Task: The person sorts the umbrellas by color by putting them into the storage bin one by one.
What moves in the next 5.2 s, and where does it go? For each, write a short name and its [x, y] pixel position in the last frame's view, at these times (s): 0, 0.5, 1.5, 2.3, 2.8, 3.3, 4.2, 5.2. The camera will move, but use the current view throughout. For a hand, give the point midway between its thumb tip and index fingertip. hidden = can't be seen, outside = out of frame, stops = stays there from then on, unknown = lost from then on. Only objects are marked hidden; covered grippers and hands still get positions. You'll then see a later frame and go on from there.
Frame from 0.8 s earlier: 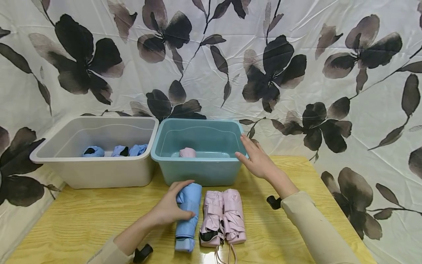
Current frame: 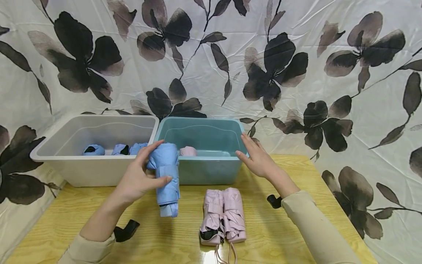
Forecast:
folded blue umbrella: [167, 178] [131, 135] [102, 130] [109, 145] [108, 146] [101, 147] stops
left hand: [162, 158] [123, 118] [98, 116] [106, 144] [104, 144] [105, 137] [136, 140] [166, 149]

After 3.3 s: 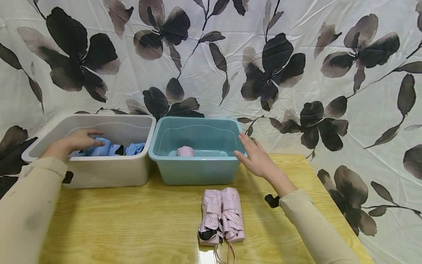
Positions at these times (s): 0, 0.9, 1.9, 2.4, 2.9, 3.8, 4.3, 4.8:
folded pink umbrella: [232, 214] [232, 214] [232, 214] [233, 214] [235, 208] [225, 165] [217, 141] [210, 129]
left hand: [101, 137] [133, 140] [164, 149] stops
right hand: [231, 143] [239, 165] [223, 195] [225, 195] [229, 190] [224, 151] [218, 128] [210, 117]

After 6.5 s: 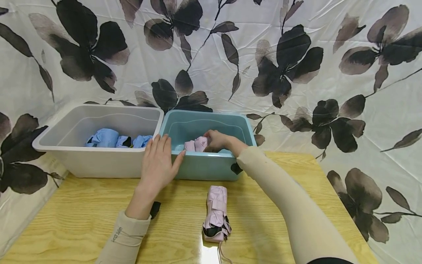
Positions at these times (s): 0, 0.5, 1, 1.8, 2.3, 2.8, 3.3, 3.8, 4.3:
right hand: [198, 144] [195, 143] [196, 138] [215, 134] [222, 163] [216, 188] [211, 196] stops

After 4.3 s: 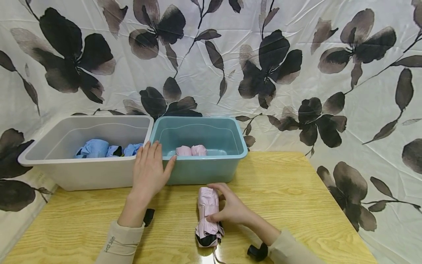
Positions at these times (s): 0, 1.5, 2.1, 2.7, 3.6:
folded pink umbrella with black lining: [208, 216] [225, 141] [217, 126] [211, 138] hidden
right hand: [202, 200] [225, 130] [213, 115] [206, 130] unknown

